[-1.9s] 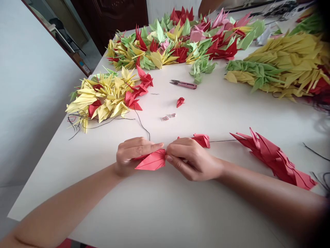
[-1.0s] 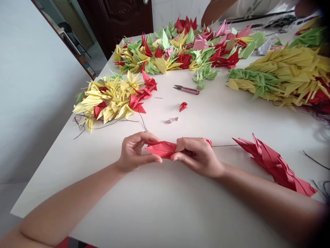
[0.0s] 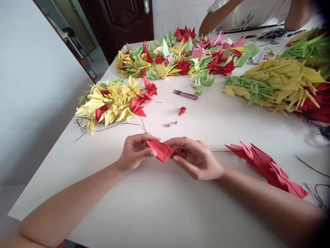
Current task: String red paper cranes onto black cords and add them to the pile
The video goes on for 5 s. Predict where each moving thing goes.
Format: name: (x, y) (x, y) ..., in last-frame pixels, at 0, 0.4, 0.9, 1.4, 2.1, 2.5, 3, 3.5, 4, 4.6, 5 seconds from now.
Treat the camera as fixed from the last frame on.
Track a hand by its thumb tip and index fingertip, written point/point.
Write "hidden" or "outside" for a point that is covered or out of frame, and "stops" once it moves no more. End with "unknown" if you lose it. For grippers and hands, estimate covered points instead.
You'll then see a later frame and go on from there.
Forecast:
red paper crane: (161, 151) (161, 151) (161, 147) (163, 146) (166, 148) (161, 137) (158, 134) (162, 136) (164, 140) (165, 140) (165, 143)
red paper cranes strung on black cord: (264, 165) (264, 165) (264, 165) (267, 165) (271, 164) (272, 171) (272, 170) (273, 169) (271, 168) stops
left hand: (159, 154)/(160, 142) (159, 155)/(160, 142) (150, 141)/(148, 135) (151, 138)/(146, 143) (153, 139)/(146, 144) (149, 135)/(145, 134) (146, 130)/(142, 131) (153, 137)/(144, 138) (160, 144)/(157, 138) (156, 140)/(153, 135) (157, 140)/(155, 142)
right hand: (173, 159)/(164, 147) (170, 157)/(165, 147) (173, 152)/(167, 144) (169, 147)/(166, 139) (171, 147)/(170, 149) (166, 144)/(166, 133) (169, 139)/(171, 140) (178, 137)/(176, 141) (178, 138)/(176, 141) (175, 139)/(172, 142) (169, 143)/(169, 141)

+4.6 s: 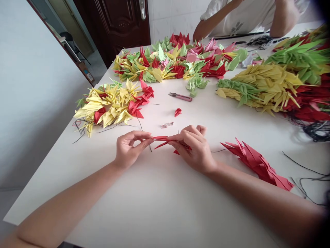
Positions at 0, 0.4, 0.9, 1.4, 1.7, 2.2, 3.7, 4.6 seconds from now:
red paper crane: (161, 140) (161, 142) (160, 143) (151, 136) (155, 137) (157, 138) (160, 146) (161, 150)
red paper cranes strung on black cord: (255, 162) (254, 162) (253, 162) (255, 163) (256, 163) (257, 162) (251, 161) (239, 160)
left hand: (153, 140)/(150, 136) (154, 140)/(152, 142) (152, 139)/(149, 143) (142, 131)/(138, 137) (144, 133)/(139, 138) (145, 134)/(144, 137) (148, 141)/(145, 148) (153, 151)/(155, 154)
right hand: (170, 139)/(168, 141) (165, 142)/(165, 141) (167, 139)/(169, 144) (162, 143)/(166, 138) (161, 145)/(167, 140) (170, 139)/(170, 144) (163, 145)/(163, 143) (165, 146)/(161, 148)

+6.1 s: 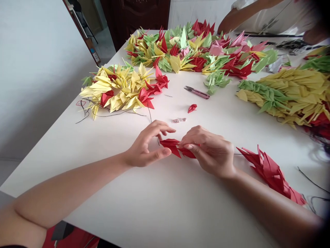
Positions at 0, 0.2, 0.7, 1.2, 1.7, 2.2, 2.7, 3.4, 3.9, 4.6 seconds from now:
red paper crane: (171, 146) (171, 152) (168, 142) (170, 144) (174, 140) (170, 137) (172, 138) (177, 138) (172, 138) (179, 137)
red paper cranes strung on black cord: (269, 171) (266, 170) (270, 167) (269, 168) (273, 172) (274, 174) (267, 170) (237, 171) (218, 164) (190, 153)
left hand: (174, 155)/(179, 135) (173, 154)/(182, 152) (174, 154)/(178, 139) (173, 151)/(175, 141) (171, 153)/(175, 129) (171, 147)/(171, 129) (163, 133)/(159, 132) (169, 137)/(170, 133) (167, 135)/(169, 130) (170, 146)/(170, 144)
right hand: (183, 146)/(181, 148) (187, 149)/(180, 152) (191, 141)/(194, 151) (194, 138)/(199, 155) (203, 135)/(208, 153) (188, 139)/(190, 150) (192, 131)/(193, 141) (200, 128)/(196, 138) (190, 134)/(185, 139) (191, 135)/(183, 140)

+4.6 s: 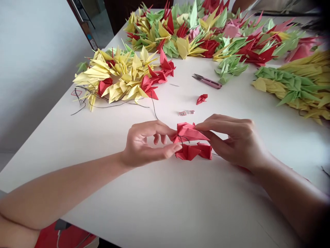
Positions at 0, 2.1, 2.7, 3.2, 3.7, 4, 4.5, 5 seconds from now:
red paper crane: (189, 132) (173, 120) (181, 123) (242, 153) (207, 150) (139, 151) (140, 154) (140, 142)
red paper cranes strung on black cord: (204, 151) (275, 171) (275, 174) (283, 179) hidden (231, 172) (240, 176) (222, 161)
left hand: (180, 143)/(180, 140) (161, 121)/(161, 123) (169, 127)/(170, 127) (175, 134)/(182, 127) (180, 113)/(173, 123) (118, 128)/(121, 129) (113, 129)/(114, 129) (124, 143)/(117, 134)

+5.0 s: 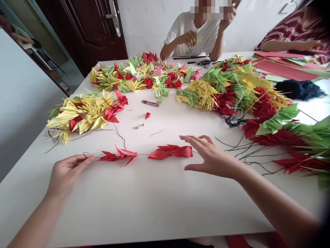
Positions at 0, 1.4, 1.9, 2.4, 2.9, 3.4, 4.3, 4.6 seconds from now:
red paper crane: (109, 157) (113, 157) (114, 159) (117, 159) (119, 160) (134, 127) (136, 131) (135, 132)
red paper cranes strung on black cord: (168, 152) (172, 152) (169, 154) (167, 157) (187, 148) (149, 124) (186, 137) (185, 136)
left hand: (95, 160)/(90, 156) (96, 161)/(95, 160) (96, 163)/(97, 163) (99, 166)/(99, 167) (110, 157)/(107, 162) (122, 127)/(119, 131) (114, 130)/(109, 134) (106, 126)/(103, 131)
right hand: (186, 163)/(181, 138) (194, 159)/(188, 138) (179, 151)/(174, 144) (166, 157)/(161, 149) (145, 163)/(139, 144) (168, 126)/(158, 122) (143, 131)/(142, 129) (143, 131)/(144, 131)

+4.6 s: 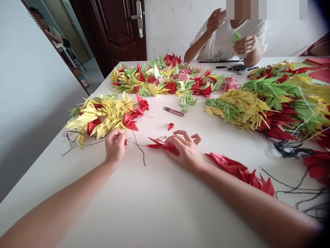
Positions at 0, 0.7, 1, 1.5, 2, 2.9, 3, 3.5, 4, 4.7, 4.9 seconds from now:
red paper crane: (157, 145) (155, 145) (157, 150) (152, 149) (156, 151) (158, 152) (158, 152) (160, 150) (174, 155) (184, 158) (173, 156)
red paper cranes strung on black cord: (232, 167) (236, 169) (236, 169) (235, 170) (233, 170) (232, 170) (232, 170) (228, 168) (250, 171) (216, 164) (205, 163)
left hand: (126, 135)/(123, 141) (148, 150)/(153, 135) (152, 152)/(155, 148) (145, 152)/(148, 148) (149, 154)/(153, 151) (140, 150)/(133, 153) (138, 149)/(132, 152) (134, 146)/(126, 149) (135, 146)/(127, 149) (133, 145)/(123, 149) (124, 138)/(118, 145)
right hand: (167, 146)/(168, 145) (169, 143)/(169, 139) (169, 149)/(166, 143) (172, 152)/(164, 141) (165, 158)/(158, 144) (166, 158)/(162, 148) (166, 158)/(162, 148) (167, 156)/(164, 148) (183, 157)/(183, 155) (245, 187)/(234, 150) (243, 187)/(242, 163)

